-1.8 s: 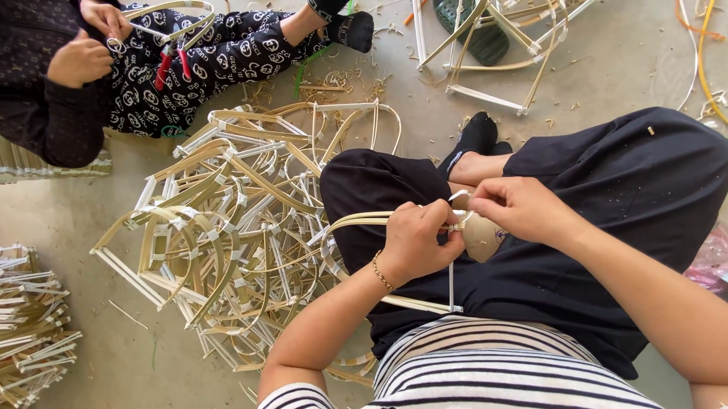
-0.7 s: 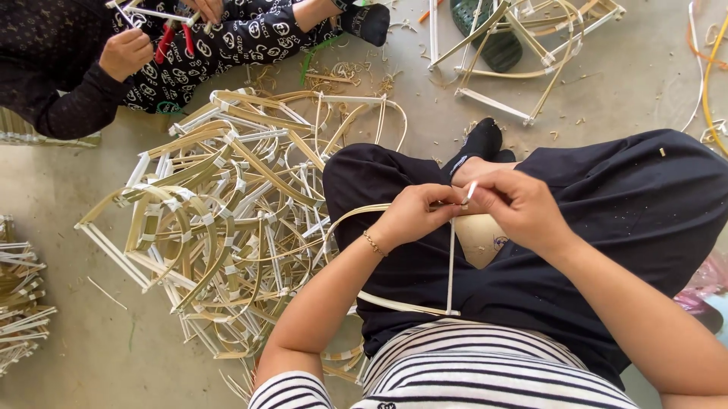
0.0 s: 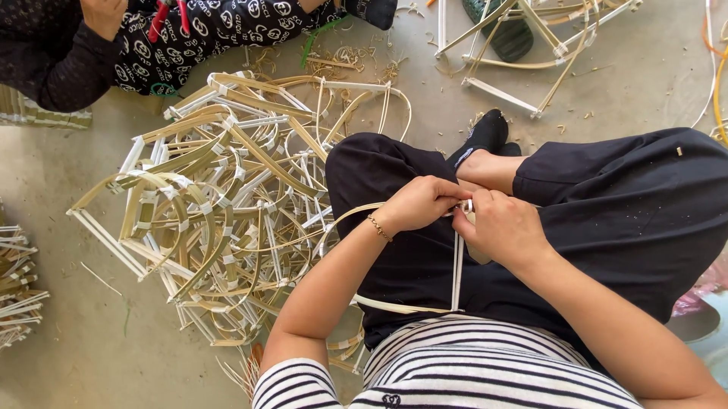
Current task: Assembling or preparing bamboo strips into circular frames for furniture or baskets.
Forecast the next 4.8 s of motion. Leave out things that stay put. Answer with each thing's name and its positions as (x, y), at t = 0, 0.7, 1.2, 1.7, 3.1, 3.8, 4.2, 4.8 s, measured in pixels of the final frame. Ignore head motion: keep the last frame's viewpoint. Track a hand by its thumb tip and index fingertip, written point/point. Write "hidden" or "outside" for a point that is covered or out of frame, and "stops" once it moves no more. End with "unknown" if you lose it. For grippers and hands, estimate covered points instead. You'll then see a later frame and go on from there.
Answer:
D-shaped bamboo frame with white crossbar: (394, 257) (397, 257) (401, 260) (406, 256) stops
thin white binding strip: (468, 206) (478, 214) (492, 216) (474, 208) (474, 211) (474, 210) (473, 212) (464, 210)
left hand: (455, 202)/(469, 196) (469, 212)/(476, 203) (481, 231)/(473, 222) (478, 228)/(471, 220) (461, 215)/(464, 210) (469, 221)/(464, 213) (461, 218)/(466, 213) (462, 225)/(474, 219)
right hand: (458, 212)/(479, 206) (481, 224)/(484, 229) (504, 208)/(496, 212) (480, 209)/(472, 208) (478, 227)/(479, 198) (477, 212)/(472, 205) (480, 217)/(472, 201) (468, 227)/(473, 222)

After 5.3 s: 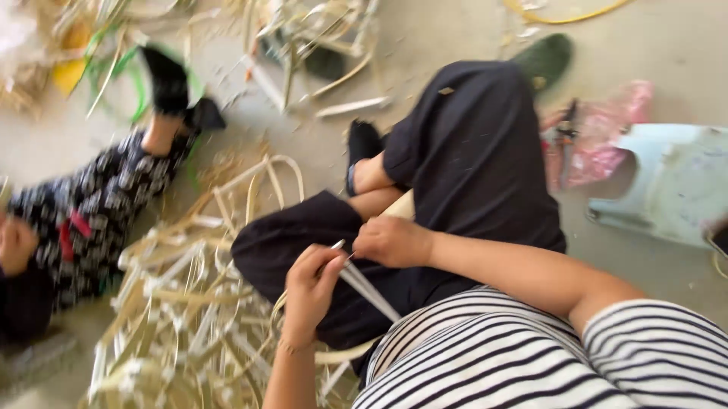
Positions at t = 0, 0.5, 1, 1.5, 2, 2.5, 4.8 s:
D-shaped bamboo frame with white crossbar: (336, 312) (356, 295) (301, 284) (371, 265) (404, 248) (391, 265) (357, 123)
green-handled scissors: hidden (514, 152) (516, 159) (563, 141) (449, 221) (433, 218) (366, 119)
left hand: (339, 259)/(339, 258) (325, 256)/(331, 231) (254, 233)/(257, 222) (341, 180)/(346, 156) (344, 174)/(343, 159) (336, 194)/(329, 186) (578, 231)/(571, 214)
right hand: (363, 259)/(364, 254) (527, 148)/(527, 143) (518, 163)/(534, 148) (549, 137)/(551, 133) (448, 197)/(415, 226) (418, 196)/(408, 226) (368, 117)/(364, 105)

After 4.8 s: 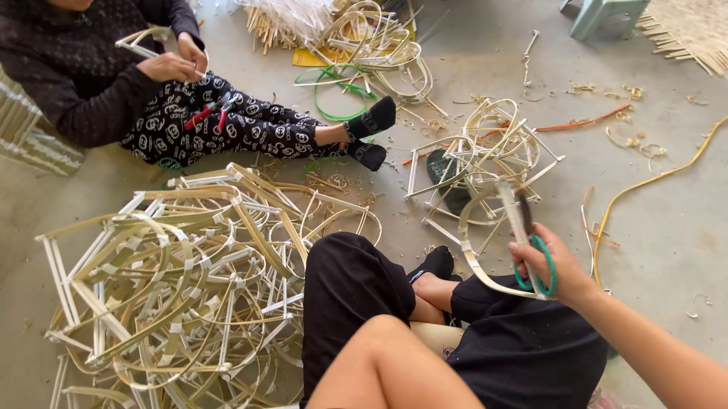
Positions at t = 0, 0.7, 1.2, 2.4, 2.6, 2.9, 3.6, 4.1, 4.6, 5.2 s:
D-shaped bamboo frame with white crossbar: (500, 244) (525, 323) (441, 265) (444, 321) (436, 306) (456, 331) (421, 336) (452, 330) (431, 328) (391, 304)
green-handled scissors: (530, 248) (566, 331) (536, 281) (621, 341) (614, 372) outside stops
red-handled pruning shears: (589, 401) (589, 401) (589, 401) (589, 401) (589, 401) (589, 401) (589, 401) (589, 401) (589, 401) (637, 397)
left hand: outside (473, 283)/(473, 256) (390, 247)/(393, 241) (433, 252)/(441, 250) (433, 264)/(442, 254) (442, 311)/(446, 312) (455, 354)/(456, 347) (446, 327)/(454, 312) (415, 289)/(431, 269) (419, 255)/(430, 242)
right hand: (514, 248)/(512, 241) (563, 323)/(541, 319) (514, 274)/(514, 257) (595, 337)/(622, 326) outside/(560, 394) (589, 334)/(587, 332) (468, 361)/(466, 381) (496, 313)/(490, 321) outside outside

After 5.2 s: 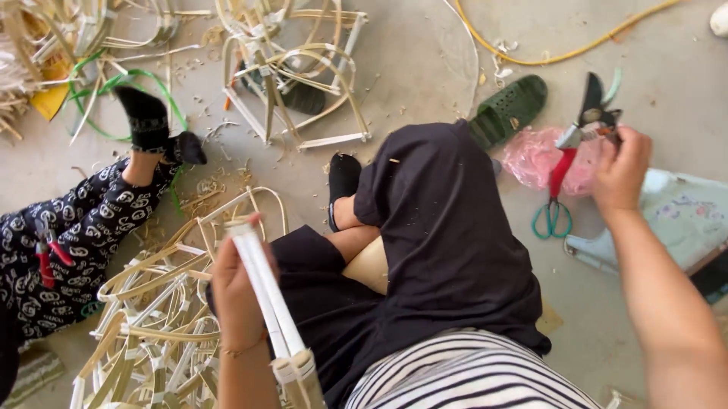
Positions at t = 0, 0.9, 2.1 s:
D-shaped bamboo frame with white crossbar: (273, 324) (355, 374) (396, 365)
red-handled pruning shears: (585, 127) (455, 276) (391, 282)
left hand: (260, 248)/(262, 219) (360, 276)/(378, 257) (384, 263)/(396, 248)
right hand: (609, 147)/(618, 135) (533, 297)/(521, 260) (468, 260)/(463, 235)

